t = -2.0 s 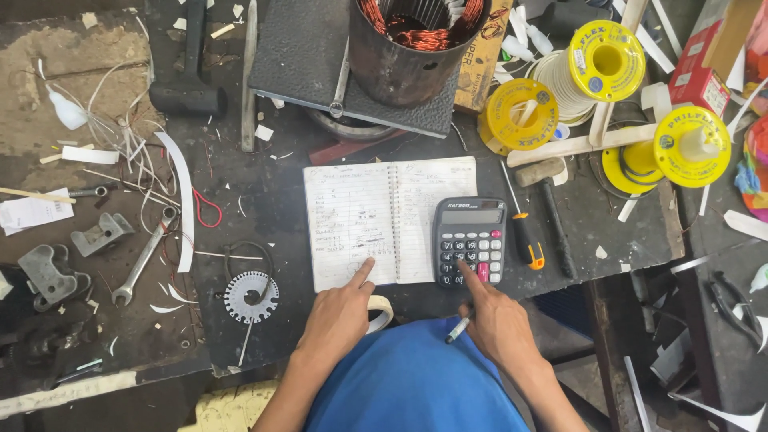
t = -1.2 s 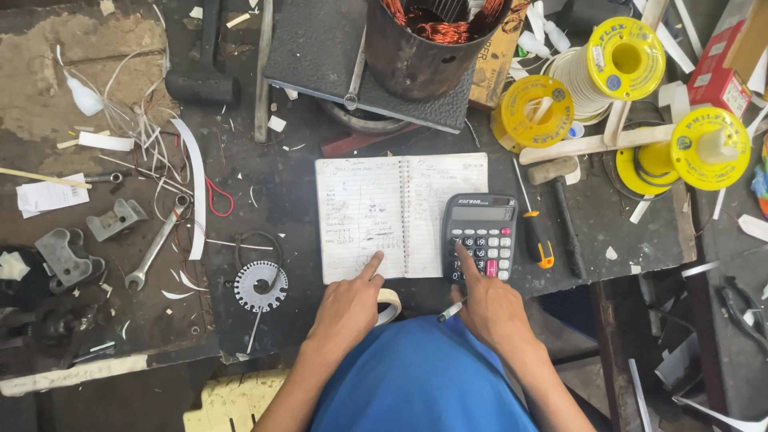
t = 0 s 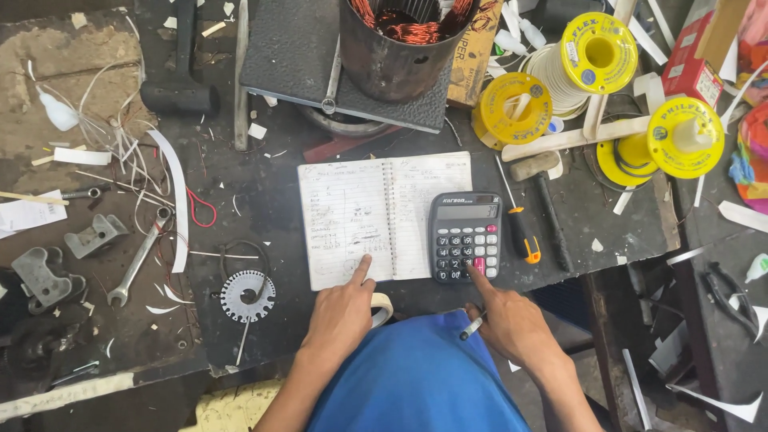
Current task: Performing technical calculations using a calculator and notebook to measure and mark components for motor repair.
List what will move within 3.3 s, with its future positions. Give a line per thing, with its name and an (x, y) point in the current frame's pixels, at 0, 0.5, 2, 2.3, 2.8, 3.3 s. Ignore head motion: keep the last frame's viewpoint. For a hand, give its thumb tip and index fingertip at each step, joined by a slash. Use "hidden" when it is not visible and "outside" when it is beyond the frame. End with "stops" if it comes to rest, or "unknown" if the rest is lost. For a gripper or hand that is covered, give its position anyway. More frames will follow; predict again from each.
ballpoint pen: (472, 328) (480, 320) (481, 335) (480, 334) (464, 331) (455, 322)
left hand: (354, 303)/(359, 307) (375, 305)/(362, 302) (363, 300)/(369, 296) stops
right hand: (471, 308)/(471, 265) (484, 304)/(479, 260) (476, 313)/(475, 275) (476, 312)/(478, 271) (462, 311)/(464, 266) (456, 303)/(456, 258)

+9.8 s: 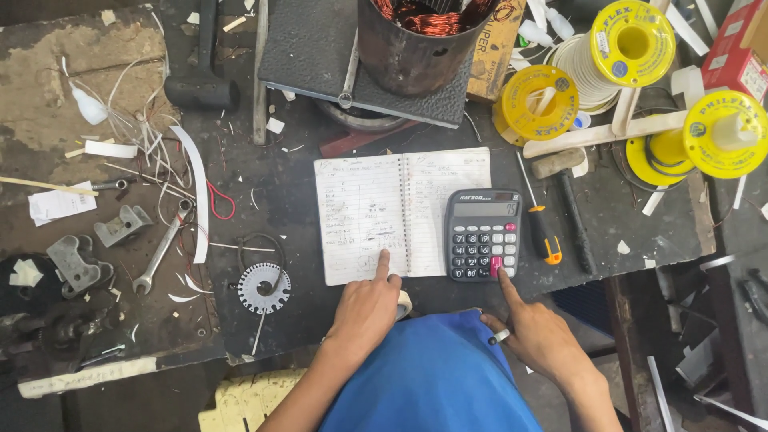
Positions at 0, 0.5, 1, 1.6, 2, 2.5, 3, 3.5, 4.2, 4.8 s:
roll of masking tape: (402, 304) (402, 304) (403, 304) (403, 304) (403, 303) (402, 303) (388, 307) (399, 303) (413, 270) (414, 272)
ballpoint pen: (500, 336) (504, 336) (501, 337) (500, 336) (495, 348) (493, 346) (519, 305) (512, 297) (494, 290) (485, 283)
left hand: (384, 297)/(384, 300) (381, 296)/(384, 298) (383, 295)/(385, 299) (384, 294)/(385, 299) (384, 295)/(385, 299) (385, 294)/(385, 296) (369, 300)/(379, 291) (403, 312)/(405, 305) (424, 277)/(423, 262) (426, 280)/(427, 261)
right hand: (483, 318)/(501, 269) (487, 319)/(506, 269) (485, 320)/(504, 271) (484, 319)/(498, 267) (478, 330)/(483, 293) (476, 327)/(480, 294) (500, 277)/(463, 277) (457, 283)/(473, 282) (436, 262)/(458, 272) (428, 256)/(450, 270)

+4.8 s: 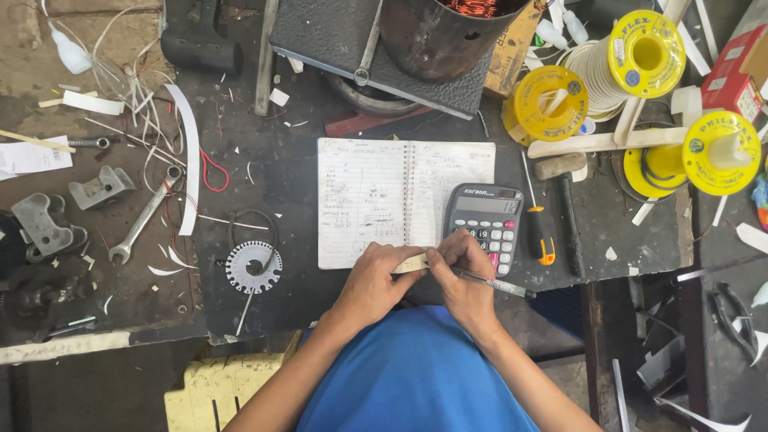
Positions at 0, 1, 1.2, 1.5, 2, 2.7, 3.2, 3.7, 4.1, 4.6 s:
ballpoint pen: (482, 280) (490, 278) (487, 278) (487, 280) (482, 279) (485, 280) (483, 279) (485, 279) (511, 267) (483, 275)
right hand: (428, 249)/(449, 265) (435, 246)/(455, 263) (435, 248)/(454, 264) (433, 248)/(454, 265) (430, 248)/(451, 264) (432, 247)/(454, 263) (431, 248)/(451, 263) (431, 250)/(453, 267) (476, 234)/(485, 250) (432, 249)/(453, 264)

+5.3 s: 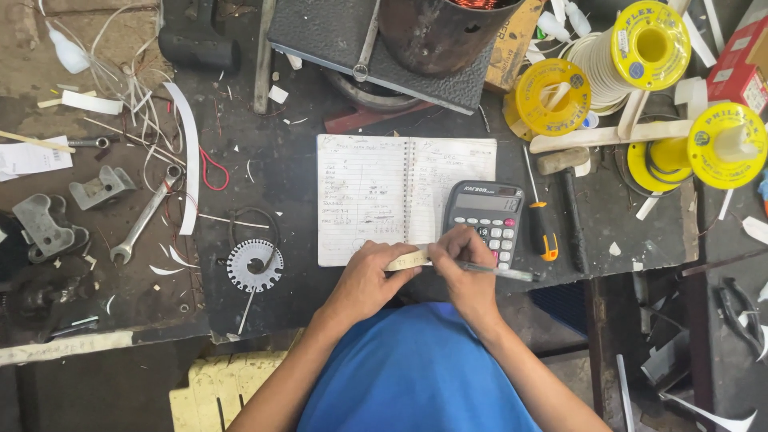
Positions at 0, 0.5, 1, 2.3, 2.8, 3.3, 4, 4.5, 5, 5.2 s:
roll of masking tape: (408, 260) (389, 265) (390, 295) (397, 286) (397, 286) (397, 284) (393, 287) (402, 273) (409, 276) (408, 276)
ballpoint pen: (484, 269) (586, 279) (570, 302) (543, 300) (542, 299) (542, 299) (542, 303) (533, 311) (481, 288) (479, 286)
left hand: (417, 270)/(421, 253) (405, 279)/(397, 263) (401, 306)/(394, 294) (405, 296)/(395, 276) (405, 296)/(394, 274) (405, 295)/(392, 274) (403, 297)/(397, 280) (411, 285)/(414, 262) (418, 288)/(424, 266) (418, 286)/(423, 266)
right hand: (432, 243)/(454, 257) (573, 238)/(559, 250) (543, 258)/(537, 266) (514, 263)/(514, 265) (511, 261)/(511, 266) (512, 263)/(512, 267) (514, 267)/(513, 271) (486, 276)/(503, 280) (433, 266)/(450, 277) (431, 263)/(448, 275)

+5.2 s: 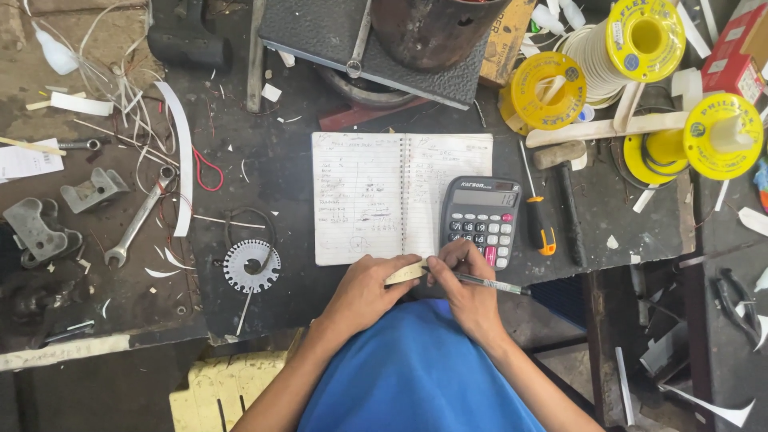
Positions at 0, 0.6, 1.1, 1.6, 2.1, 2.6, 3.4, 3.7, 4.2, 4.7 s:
roll of masking tape: (406, 272) (403, 275) (405, 275) (402, 286) (406, 281) (415, 284) stops
ballpoint pen: (476, 281) (521, 274) (490, 286) (447, 316) (500, 288) (483, 289) stops
left hand: (415, 282)/(420, 262) (412, 283)/(416, 262) (415, 287)/(420, 265) (413, 299)/(412, 275) (414, 290)/(414, 269) (425, 294)/(429, 269) stops
right hand: (428, 259)/(445, 270) (477, 243)/(480, 256) (461, 253)/(454, 240) (414, 296)/(412, 273) (509, 266)/(455, 262) (427, 271)/(451, 281) stops

